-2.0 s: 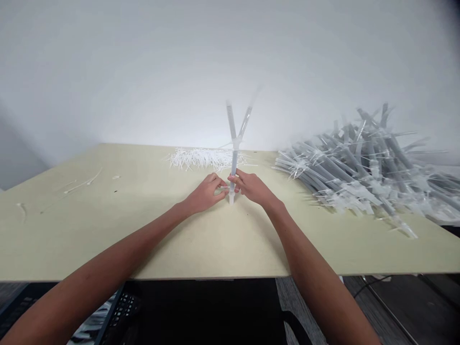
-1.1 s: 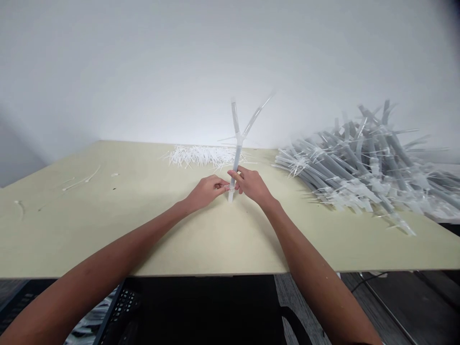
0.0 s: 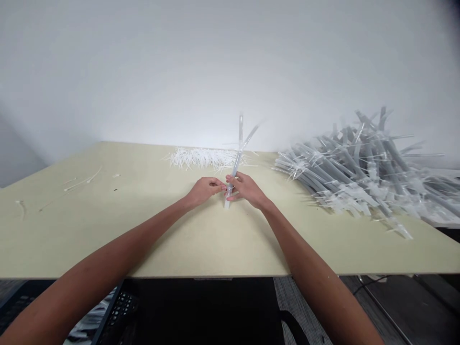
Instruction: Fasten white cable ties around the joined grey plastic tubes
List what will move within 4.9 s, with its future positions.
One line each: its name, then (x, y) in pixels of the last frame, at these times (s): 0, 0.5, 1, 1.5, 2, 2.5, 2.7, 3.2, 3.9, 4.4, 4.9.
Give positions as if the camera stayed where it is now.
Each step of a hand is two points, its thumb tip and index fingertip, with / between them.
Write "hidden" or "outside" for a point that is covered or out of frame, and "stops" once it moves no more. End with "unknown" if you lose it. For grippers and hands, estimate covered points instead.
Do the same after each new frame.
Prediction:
right hand: (227, 176)/(227, 181) (226, 178)/(226, 180) (224, 184)/(225, 180) (224, 186)/(226, 180) (224, 185)/(227, 180) (226, 180)/(227, 181) (227, 178)/(226, 179) (226, 177)/(225, 180) (226, 178)/(225, 180) (226, 178)/(225, 179) (223, 188)/(226, 181)

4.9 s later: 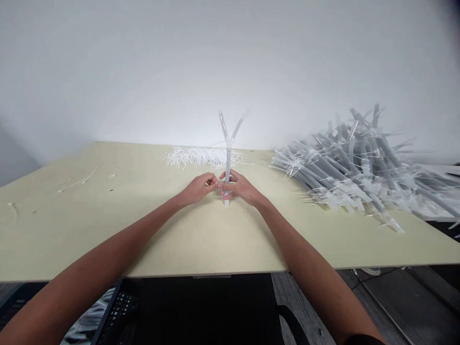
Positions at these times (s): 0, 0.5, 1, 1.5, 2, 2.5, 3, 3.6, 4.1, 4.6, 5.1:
grey Y-shaped plastic tube assembly: (229, 154) (229, 156) (224, 155) (231, 157) (236, 157) (238, 158) (242, 156) (242, 156) (242, 156) (234, 159) (239, 156)
left hand: (220, 184)/(217, 188) (215, 186)/(213, 188) (216, 185)/(212, 188) (224, 187)/(223, 189) (224, 184)/(226, 190) (219, 182)/(214, 187) (220, 180)/(219, 184) (222, 180)/(221, 189) (216, 176)/(214, 186) (219, 186)/(215, 193) (220, 182)/(217, 186)
right hand: (220, 187)/(223, 179) (222, 186)/(224, 180) (224, 180)/(223, 180) (223, 178)/(220, 181) (224, 178)/(222, 179) (223, 179)/(223, 179) (224, 177)/(223, 177) (225, 174)/(220, 174) (224, 175)/(222, 177) (221, 178)/(218, 176) unknown

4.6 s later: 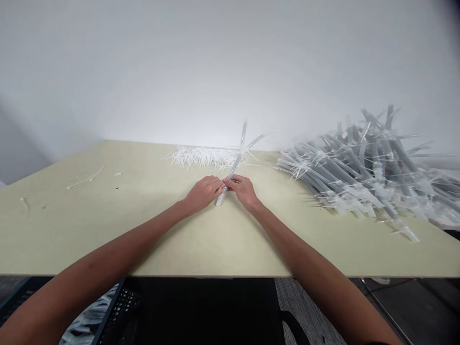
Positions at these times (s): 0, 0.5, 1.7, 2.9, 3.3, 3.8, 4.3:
grey Y-shaped plastic tube assembly: (239, 159) (245, 157) (251, 156) (245, 157) (243, 158) (248, 159) (260, 153)
white cable tie: (224, 187) (225, 182) (224, 182) (223, 181) (223, 181) (244, 168) (234, 172)
left hand: (224, 187)/(219, 194) (225, 182)/(221, 186) (228, 181)/(228, 190) (220, 177)/(218, 184) (224, 181)/(220, 188) (242, 211)/(243, 174) (231, 189)/(231, 176)

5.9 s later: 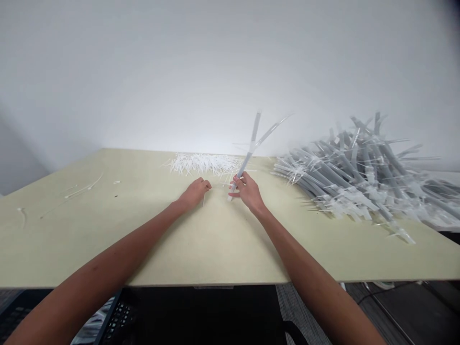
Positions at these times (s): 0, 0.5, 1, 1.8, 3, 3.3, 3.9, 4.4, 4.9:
grey Y-shaped plastic tube assembly: (248, 157) (242, 158) (240, 157) (234, 156) (234, 159) (233, 159) (232, 157) (237, 159) (236, 157)
white cable tie: (205, 195) (217, 193) (223, 195) (226, 197) (221, 197) (221, 196) (221, 193) (222, 192) (226, 195)
left hand: (211, 190)/(210, 187) (213, 194)/(211, 193) (219, 193)/(219, 196) (230, 204)/(227, 200) (221, 194)/(216, 199) (220, 193)/(219, 199) (220, 192)/(218, 197) (217, 192)/(219, 196) (232, 210)/(228, 196)
right hand: (234, 177)/(233, 179) (227, 185)/(229, 179) (228, 186)/(229, 184) (228, 188)/(231, 188) (222, 197)/(224, 187) (224, 196)/(227, 188) (226, 191)/(228, 188) (226, 190)/(230, 187) (227, 190)/(232, 186)

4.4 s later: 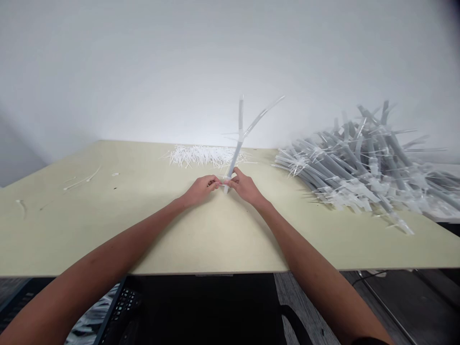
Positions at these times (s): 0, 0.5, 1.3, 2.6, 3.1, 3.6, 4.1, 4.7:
left hand: (218, 183)/(219, 188) (232, 201)/(228, 188) (222, 186)/(218, 187) (219, 186)/(218, 189) (221, 189)/(217, 190) (220, 189)/(218, 190) stops
right hand: (227, 181)/(231, 178) (228, 181)/(232, 178) (220, 184)/(224, 179) (221, 189)/(226, 180) (220, 188)/(226, 180) (224, 178)/(226, 179) (220, 188)/(226, 179) (222, 189)/(227, 179)

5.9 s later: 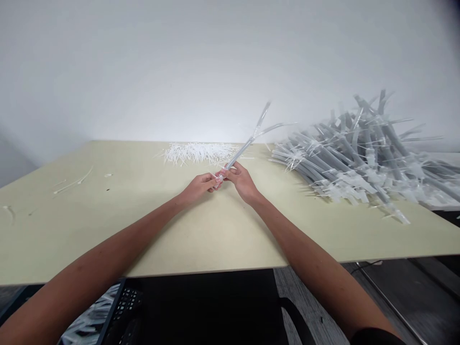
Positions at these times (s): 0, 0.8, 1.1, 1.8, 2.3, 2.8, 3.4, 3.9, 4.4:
grey Y-shaped plastic tube assembly: (247, 144) (246, 143) (247, 145) (249, 154) (251, 153) (255, 158) stops
left hand: (221, 180)/(220, 185) (219, 178)/(222, 186) (219, 177)/(223, 185) (214, 171)/(211, 177) (217, 174)/(215, 179) (216, 171)/(215, 179) (217, 169)/(216, 177) (216, 168)/(216, 180) (210, 167)/(210, 170)

